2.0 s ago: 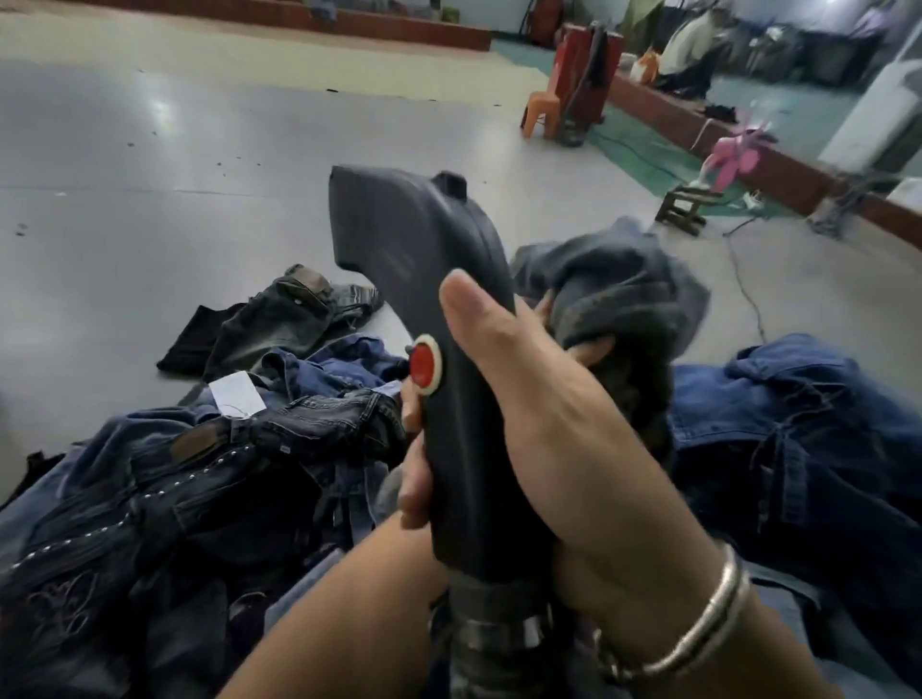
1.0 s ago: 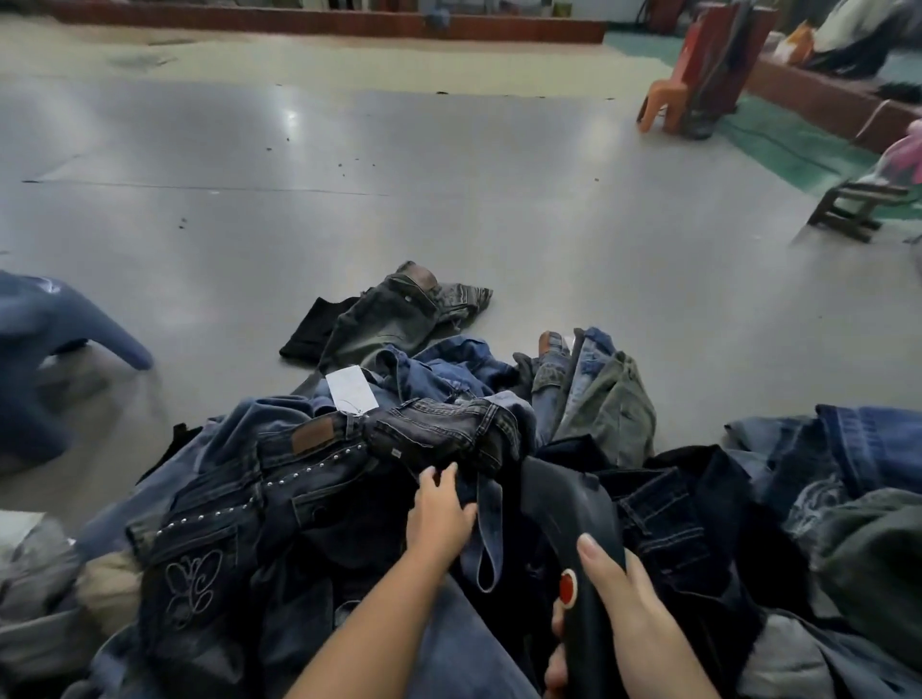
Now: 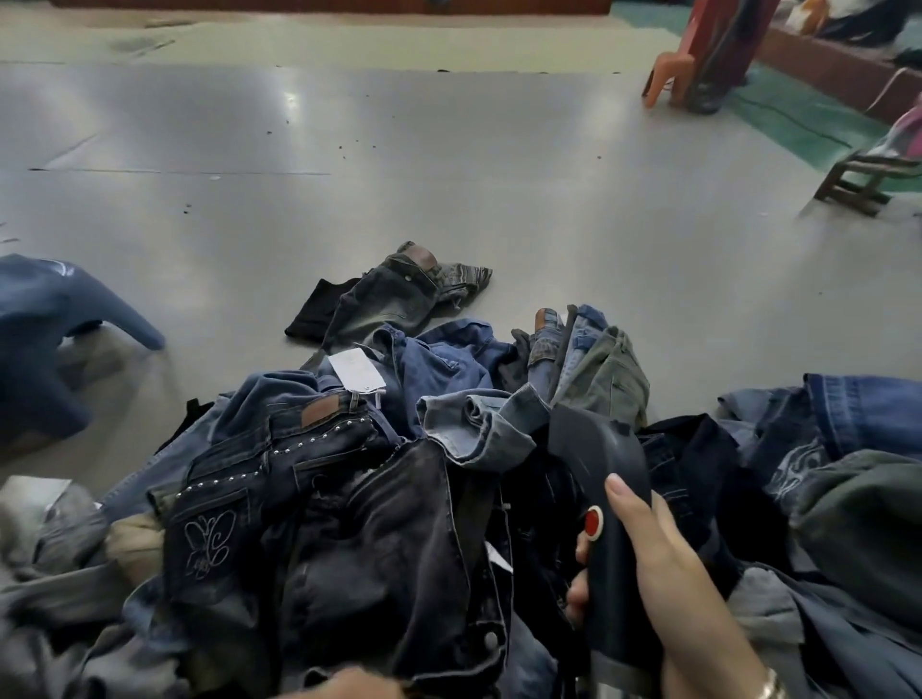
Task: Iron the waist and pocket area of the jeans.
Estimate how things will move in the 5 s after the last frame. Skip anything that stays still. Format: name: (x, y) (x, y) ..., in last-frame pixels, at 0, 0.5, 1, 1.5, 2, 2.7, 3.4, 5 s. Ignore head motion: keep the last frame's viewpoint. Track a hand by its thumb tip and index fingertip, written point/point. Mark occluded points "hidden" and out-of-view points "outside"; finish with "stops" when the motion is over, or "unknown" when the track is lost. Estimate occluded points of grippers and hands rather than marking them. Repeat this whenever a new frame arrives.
black garment steamer head with red button: (615, 519) (579, 522) (597, 523) (697, 503) (656, 522) (641, 548) (618, 550) hidden
charcoal jeans with frayed edges: (396, 569) (406, 563) (404, 567) (434, 450) (375, 520) (376, 605) (379, 610) (356, 515)
left hand: (439, 647)/(445, 641) (434, 553)/(367, 544) (463, 650)/(477, 616) (298, 473)/(325, 471) (466, 602)/(445, 548) outside (452, 652)/(488, 679) (374, 541)/(401, 509)
right hand: (601, 475)/(586, 501) (560, 488)/(547, 506) (578, 474)/(570, 513) (700, 452)/(656, 471) (642, 467)/(623, 506) (619, 486)/(606, 522) (596, 488)/(594, 524) unknown

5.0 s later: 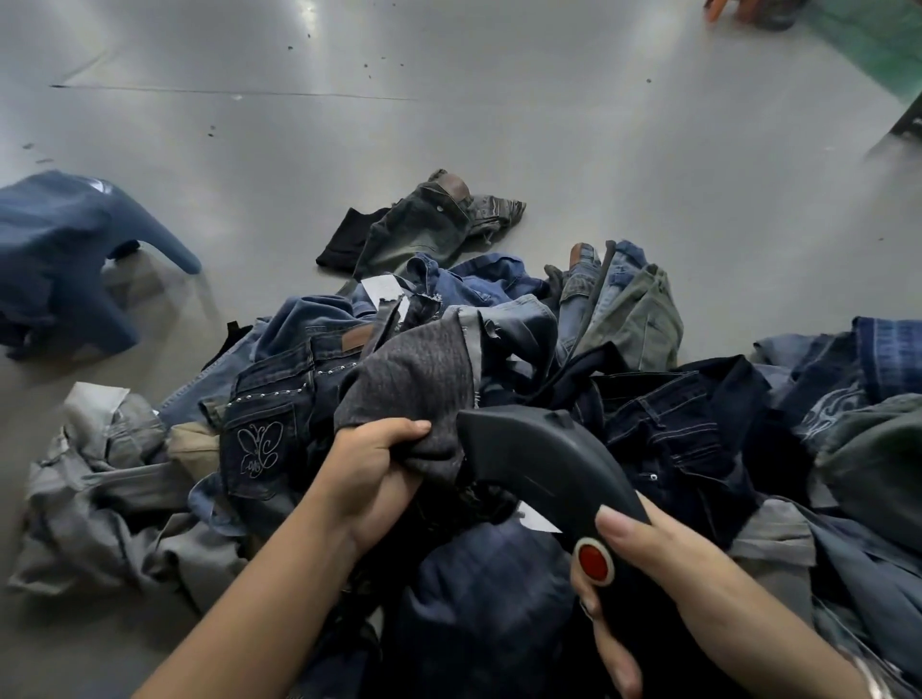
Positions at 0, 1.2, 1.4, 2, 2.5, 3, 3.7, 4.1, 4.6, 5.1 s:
black garment steamer head with red button: hidden (624, 475) (645, 452) (643, 419) (617, 435) (588, 444) (580, 440) (611, 381) (635, 361) (603, 455)
charcoal jeans with frayed edges: (415, 411) (451, 428) (442, 420) (463, 435) (480, 487) (451, 459) (460, 468) (481, 474) (490, 484) (422, 464)
left hand: (433, 433)/(458, 406) (455, 443)/(483, 403) (443, 431)/(470, 389) (460, 458)/(494, 419) (517, 600)/(526, 588) (407, 452)/(352, 434) (461, 440)/(458, 418) (488, 378)/(512, 387) (555, 406)/(554, 434) (401, 318)/(431, 358)

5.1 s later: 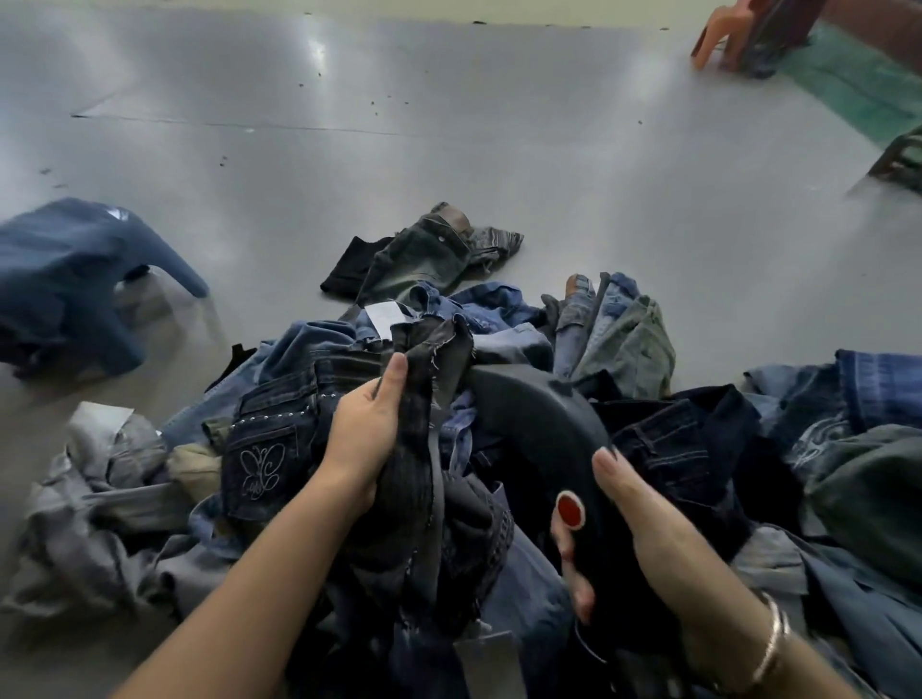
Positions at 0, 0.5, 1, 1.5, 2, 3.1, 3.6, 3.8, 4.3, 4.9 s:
black garment steamer head with red button: (591, 483) (539, 496) (633, 428) (564, 480) (550, 503) (559, 490) (614, 439) (590, 492) (600, 454) (640, 419)
charcoal jeans with frayed edges: (421, 490) (432, 503) (420, 494) (434, 503) (438, 516) (439, 518) (432, 503) (434, 513) (434, 509) (444, 513)
left hand: (403, 350)/(431, 388) (416, 367)/(452, 390) (429, 372)/(441, 399) (433, 373)/(460, 395) (430, 372)/(465, 400) (438, 386)/(448, 426) (448, 384)/(479, 424) (443, 381)/(478, 415) (447, 387)/(476, 417) (466, 398)/(464, 432)
right hand: (553, 443)/(546, 477) (530, 459)/(504, 486) (657, 410)/(591, 454) (560, 446)/(528, 480) (541, 457)/(511, 478) (550, 444)/(530, 490) (639, 421)/(578, 451) (588, 454)/(533, 427) (587, 403)/(559, 432) (651, 368)/(605, 424)

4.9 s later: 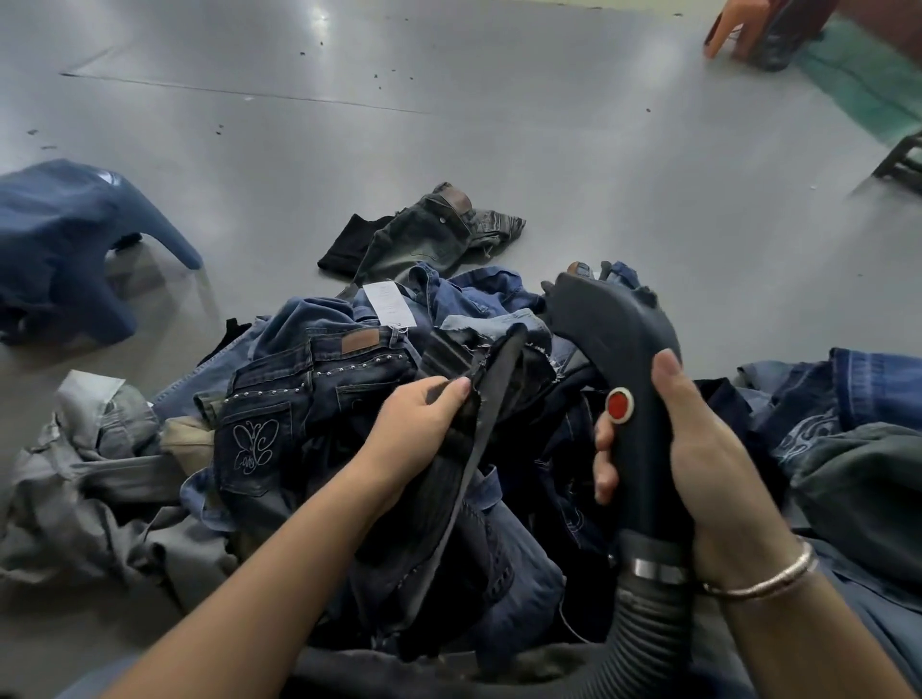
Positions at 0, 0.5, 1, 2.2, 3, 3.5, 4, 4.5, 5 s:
black garment steamer head with red button: (644, 401) (627, 404) (581, 374) (598, 473) (642, 438) (614, 403) (664, 376) (724, 367) (694, 363)
charcoal jeans with frayed edges: (439, 490) (436, 475) (478, 463) (466, 470) (473, 486) (511, 481) (535, 447) (523, 489) (538, 503)
left hand: (466, 377)/(462, 411) (464, 367)/(475, 397) (482, 365)/(499, 372) (440, 347)/(493, 375) (475, 375)/(496, 382) (540, 429)/(544, 371) (477, 406)/(490, 328) (562, 448)/(542, 456) (591, 439)/(590, 460)
right hand: (660, 348)/(607, 406) (638, 357)/(599, 386) (524, 398)/(563, 345) (577, 494)/(561, 441) (618, 429)/(612, 455) (555, 417)/(592, 378) (619, 428)/(628, 411) (671, 434)/(662, 409) (643, 406)/(651, 387)

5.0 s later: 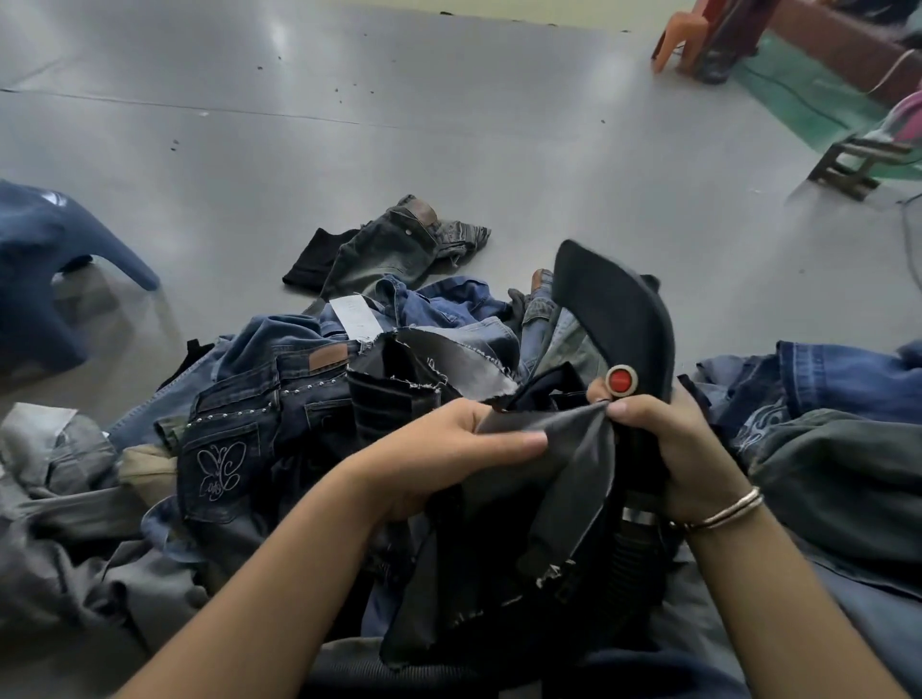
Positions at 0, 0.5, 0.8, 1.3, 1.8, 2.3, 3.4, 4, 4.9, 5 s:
black garment steamer head with red button: (644, 368) (587, 447) (610, 404) (620, 388) (618, 383) (618, 383) (629, 448) (626, 434) (620, 426) (621, 444)
charcoal jeans with frayed edges: (504, 512) (467, 496) (473, 491) (468, 492) (500, 436) (492, 446) (462, 496) (445, 502) (448, 495) (441, 484)
left hand: (551, 446)/(551, 466) (435, 354)/(477, 361) (440, 356)/(491, 385) (432, 354)/(490, 382) (483, 390)/(482, 371) (503, 412)/(482, 409) (482, 431)/(463, 456) (470, 422)/(434, 444) (458, 399)/(437, 428) (445, 386)/(440, 415)
right hand: (599, 411)/(606, 392) (594, 426)/(539, 417) (616, 368)/(581, 406) (558, 386)/(593, 359) (563, 402)/(589, 368) (558, 411)/(582, 370) (563, 422)/(509, 444) (633, 412)/(583, 461) (630, 403)/(585, 486) (625, 411)/(578, 474)

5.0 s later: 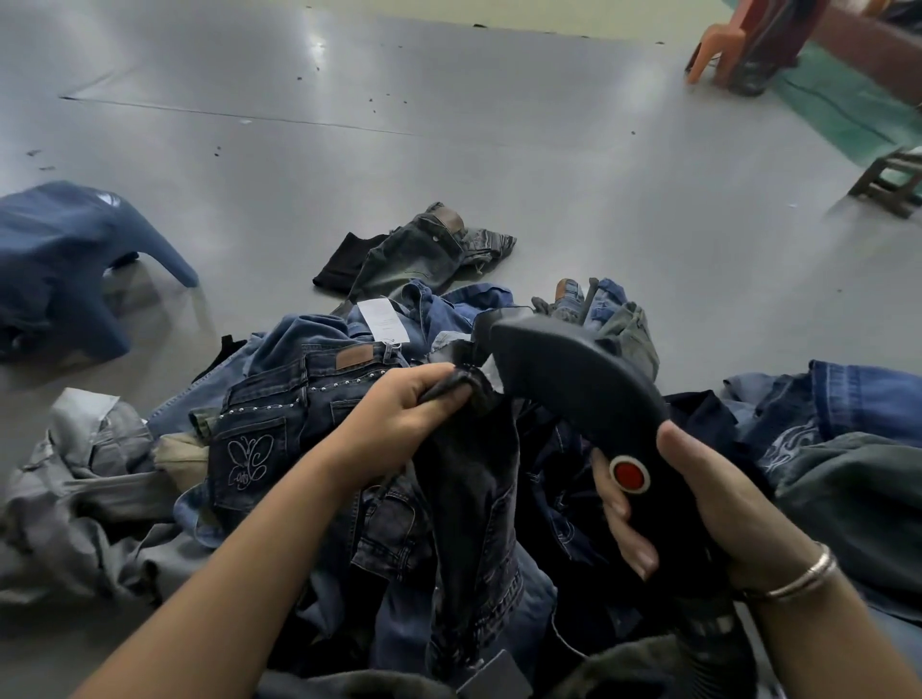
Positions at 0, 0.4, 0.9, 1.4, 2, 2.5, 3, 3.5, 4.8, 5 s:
black garment steamer head with red button: (644, 451) (609, 407) (629, 401) (633, 420) (631, 426) (569, 450) (618, 384) (624, 420) (617, 442) (630, 444)
charcoal jeans with frayed edges: (464, 483) (490, 479) (506, 464) (507, 476) (469, 462) (473, 466) (497, 459) (481, 475) (466, 396) (469, 390)
left hand: (471, 389)/(465, 416) (506, 414)/(504, 434) (488, 394)/(450, 423) (454, 450)/(483, 432) (410, 406)/(440, 399) (457, 415)/(465, 451) (489, 405)/(488, 400) (473, 437)/(458, 439) (416, 365)/(491, 370) (412, 357)/(489, 355)
right hand: (649, 419)/(600, 480) (554, 422)/(554, 402) (575, 446)/(596, 389) (572, 480)/(601, 401) (562, 474)/(590, 408) (535, 467)/(554, 429) (561, 411)/(587, 368) (573, 439)/(589, 400) (554, 482)/(586, 418) (564, 477)/(600, 432)

